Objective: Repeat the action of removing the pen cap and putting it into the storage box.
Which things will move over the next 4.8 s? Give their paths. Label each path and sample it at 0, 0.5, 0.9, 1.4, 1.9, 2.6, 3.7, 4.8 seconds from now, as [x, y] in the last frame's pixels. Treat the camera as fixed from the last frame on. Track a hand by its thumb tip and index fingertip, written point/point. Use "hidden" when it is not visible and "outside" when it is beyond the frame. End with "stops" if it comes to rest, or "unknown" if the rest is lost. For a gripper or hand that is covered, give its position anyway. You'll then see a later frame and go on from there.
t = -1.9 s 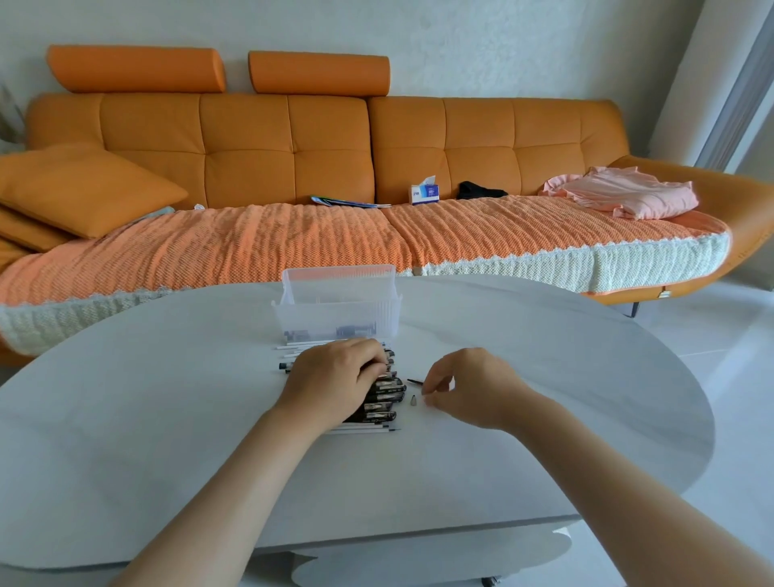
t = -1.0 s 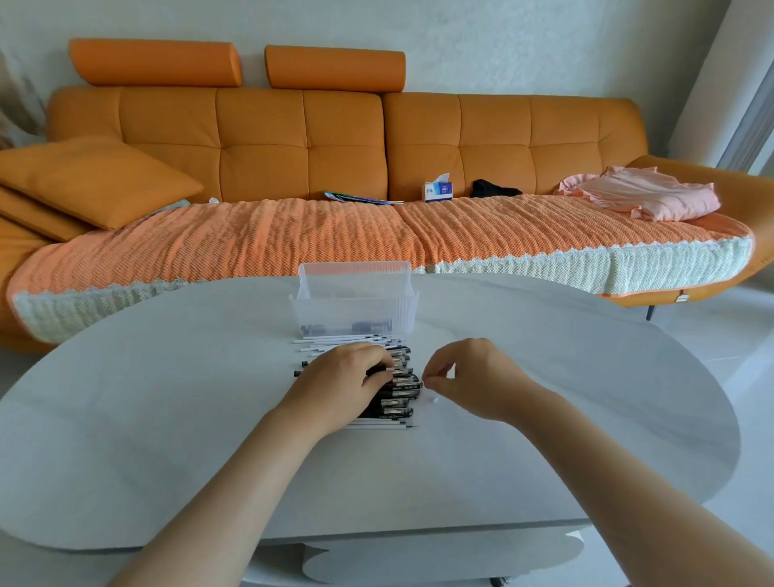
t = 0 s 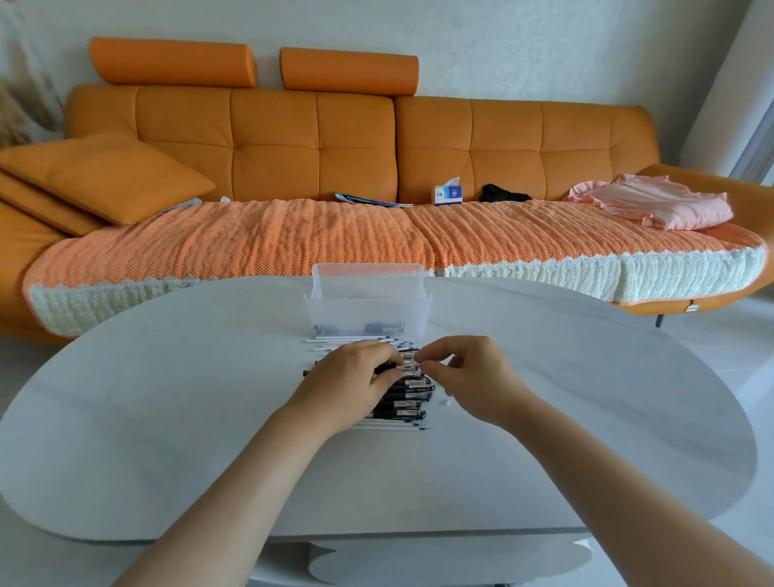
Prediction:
black-grip gel pen: [383, 367] [390, 375] [397, 382] [408, 378] [410, 374] [407, 373] [401, 366] [398, 370]
clear pen cap with black clip: hidden hidden hidden hidden hidden hidden [459, 370] [416, 371]
silver pen tip cone: [416, 362] [415, 375] [419, 384] [429, 379] [431, 376] [430, 375] [430, 369] hidden
left hand: [402, 367]/[403, 365] [403, 379]/[400, 376] [412, 387]/[413, 381] [422, 379]/[429, 373] [425, 374]/[431, 373] [424, 375]/[428, 369] [409, 371]/[416, 360] [398, 370]/[409, 368]
right hand: [426, 360]/[417, 360] [416, 377]/[413, 373] [416, 383]/[417, 384] [429, 379]/[437, 382] [437, 368]/[435, 381] [432, 373]/[430, 376] [455, 369]/[453, 364] [415, 369]/[423, 385]

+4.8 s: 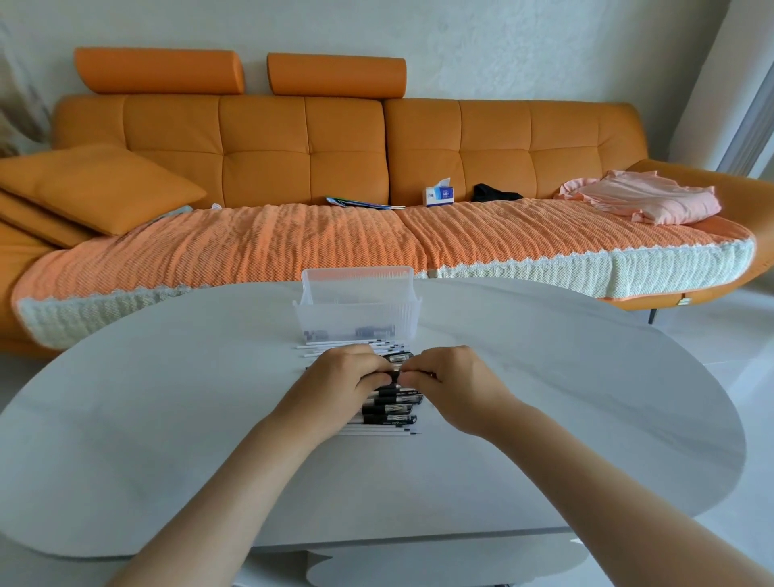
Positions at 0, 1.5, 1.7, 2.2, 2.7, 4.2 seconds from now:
black-grip gel pen: [387, 374] [355, 303] [345, 313] hidden hidden hidden
left hand: [387, 374]/[398, 371] [350, 388]/[348, 358] [350, 388]/[348, 358] [371, 387]/[375, 370] [394, 426]/[389, 422] [381, 395]/[378, 396]
right hand: [404, 372]/[412, 388] [368, 289]/[353, 304] [344, 294]/[367, 315] [401, 341]/[386, 349] [435, 401]/[428, 402] [408, 395]/[405, 396]

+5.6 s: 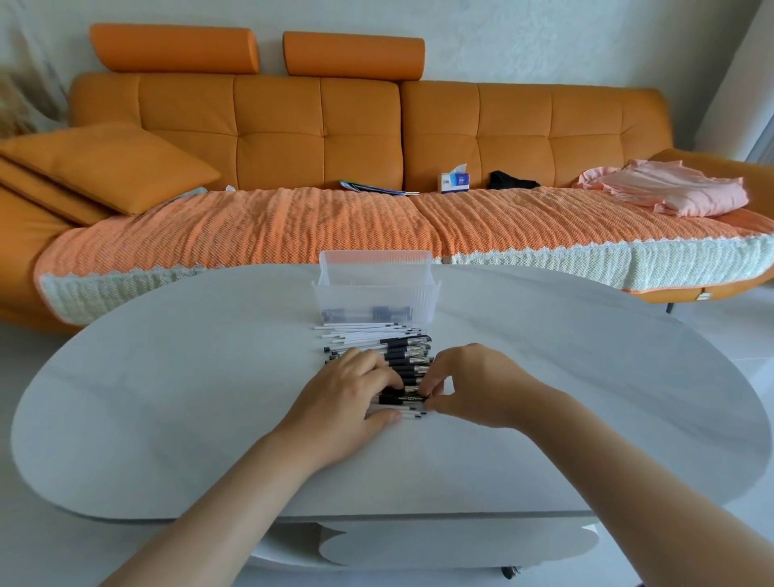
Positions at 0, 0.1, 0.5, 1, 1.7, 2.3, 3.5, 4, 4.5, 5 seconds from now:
clear pen cap with black clip: hidden hidden hidden [418, 370] [426, 361] [453, 376] hidden hidden hidden hidden
left hand: [400, 413]/[400, 387] [400, 410]/[399, 384] [397, 372]/[393, 356] [403, 377]/[402, 366] [404, 368]/[402, 361] [397, 365]/[399, 360] [407, 372]/[411, 368] [415, 379]/[411, 370] [405, 367]/[396, 377] [398, 365]/[393, 368]
right hand: [424, 400]/[421, 395] [423, 394]/[421, 392] [439, 356]/[432, 358] [422, 364]/[424, 380] [425, 361]/[427, 369] [452, 379]/[449, 373] [426, 373]/[430, 369] [428, 377]/[429, 372] [422, 369]/[420, 365] [413, 367]/[415, 365]

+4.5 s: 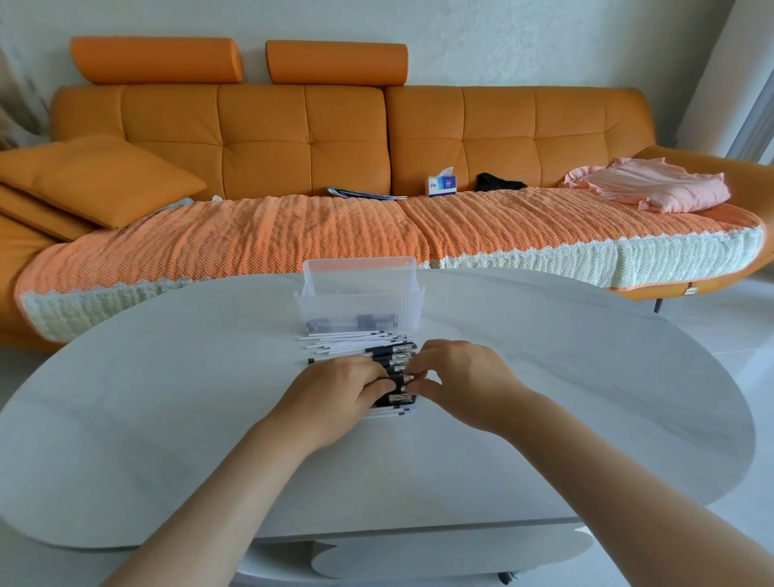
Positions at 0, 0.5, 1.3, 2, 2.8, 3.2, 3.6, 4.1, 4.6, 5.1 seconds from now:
black-grip gel pen: [387, 380] [378, 381] [267, 363] [352, 404] [359, 399] [334, 367] [324, 356] [317, 342] [335, 352] [339, 344]
silver pen tip cone: [409, 379] [399, 380] hidden hidden hidden hidden hidden hidden hidden [436, 367]
left hand: [389, 377]/[381, 387] [381, 376]/[376, 378] [274, 363]/[283, 361] [372, 408]/[371, 398] [370, 413]/[375, 391] [349, 367]/[349, 361] [334, 352]/[334, 355] [323, 340]/[331, 329] [344, 349]/[347, 348] [344, 342]/[350, 338]
right hand: [406, 379]/[404, 374] [396, 377]/[398, 375] [423, 364]/[420, 371] [440, 368]/[432, 356] [452, 373]/[428, 369] [412, 326]/[396, 329] [401, 334]/[395, 335] [386, 323]/[384, 330] [391, 345]/[376, 341] [426, 337]/[410, 341]

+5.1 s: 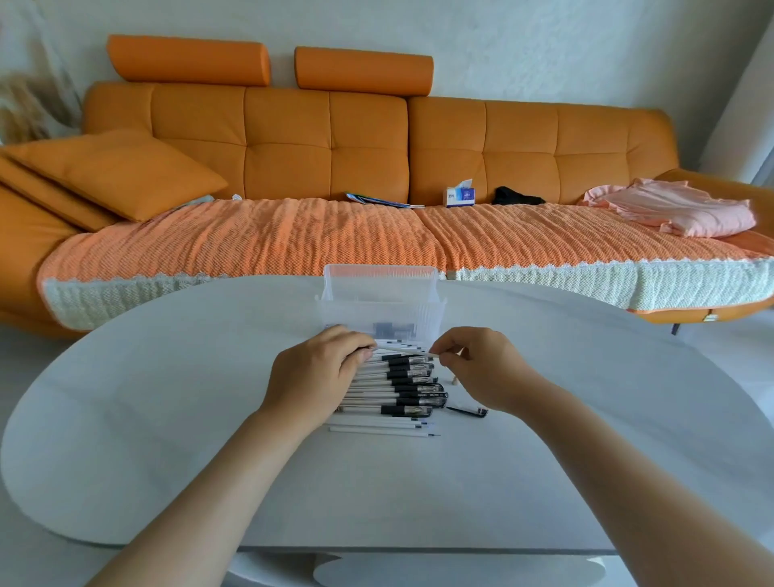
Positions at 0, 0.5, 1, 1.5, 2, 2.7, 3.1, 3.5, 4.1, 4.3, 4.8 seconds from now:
black-grip gel pen: [360, 351] [358, 352] [361, 363] [369, 369] [375, 369] [408, 369] [419, 370] [415, 372] [406, 373] [398, 372] [389, 367]
silver pen tip cone: [455, 380] [455, 380] [455, 380] [455, 380] [455, 380] [455, 380] [455, 380] [455, 380] [449, 378] [447, 377] [427, 364]
white pen refill: [405, 351] [401, 351] [414, 358] [391, 364] [398, 368] hidden hidden hidden hidden hidden hidden
left hand: [366, 349]/[371, 346] [364, 350]/[374, 344] [370, 360]/[384, 355] [385, 370]/[391, 351] [393, 371]/[400, 364] [425, 371]/[429, 371] [436, 369]/[435, 370] [431, 370]/[433, 371] [426, 374]/[427, 370] [420, 372]/[419, 368] [407, 367]/[409, 366]
right hand: [447, 349]/[431, 353] [443, 350]/[428, 352] [425, 364]/[415, 346] [419, 370]/[396, 357] [411, 369]/[409, 371] [438, 369]/[436, 374] [454, 366]/[452, 376] [471, 391]/[468, 391] [451, 367]/[448, 363] [454, 372]/[444, 378] [430, 364]/[427, 360]

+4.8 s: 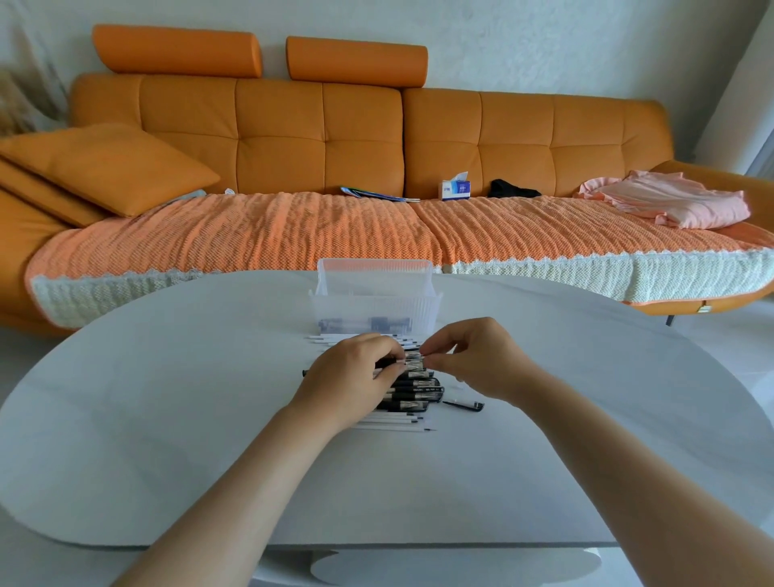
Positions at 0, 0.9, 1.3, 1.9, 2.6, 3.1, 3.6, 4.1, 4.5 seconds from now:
black-grip gel pen: [383, 362] [387, 366] [387, 369] [392, 369] [416, 368] [426, 371] [415, 367] stops
clear pen cap with black clip: [463, 404] [463, 404] [463, 404] [463, 404] [463, 404] [463, 404] [460, 404] [456, 379] [441, 374]
silver pen tip cone: [422, 358] [410, 364] [407, 368] [416, 371] [439, 370] [451, 373] [446, 368] [442, 375] hidden
left hand: [402, 362]/[404, 360] [407, 368]/[408, 359] [404, 371]/[402, 367] [413, 373]/[410, 365] [436, 377]/[435, 367] [442, 380]/[443, 372] [431, 374]/[434, 364] stops
right hand: [425, 359]/[422, 354] [414, 366]/[412, 361] [407, 364]/[409, 375] [416, 374]/[416, 374] [439, 369]/[439, 373] [451, 371]/[451, 375] [464, 395]/[464, 388] [469, 379]/[469, 376] [445, 373]/[439, 369]

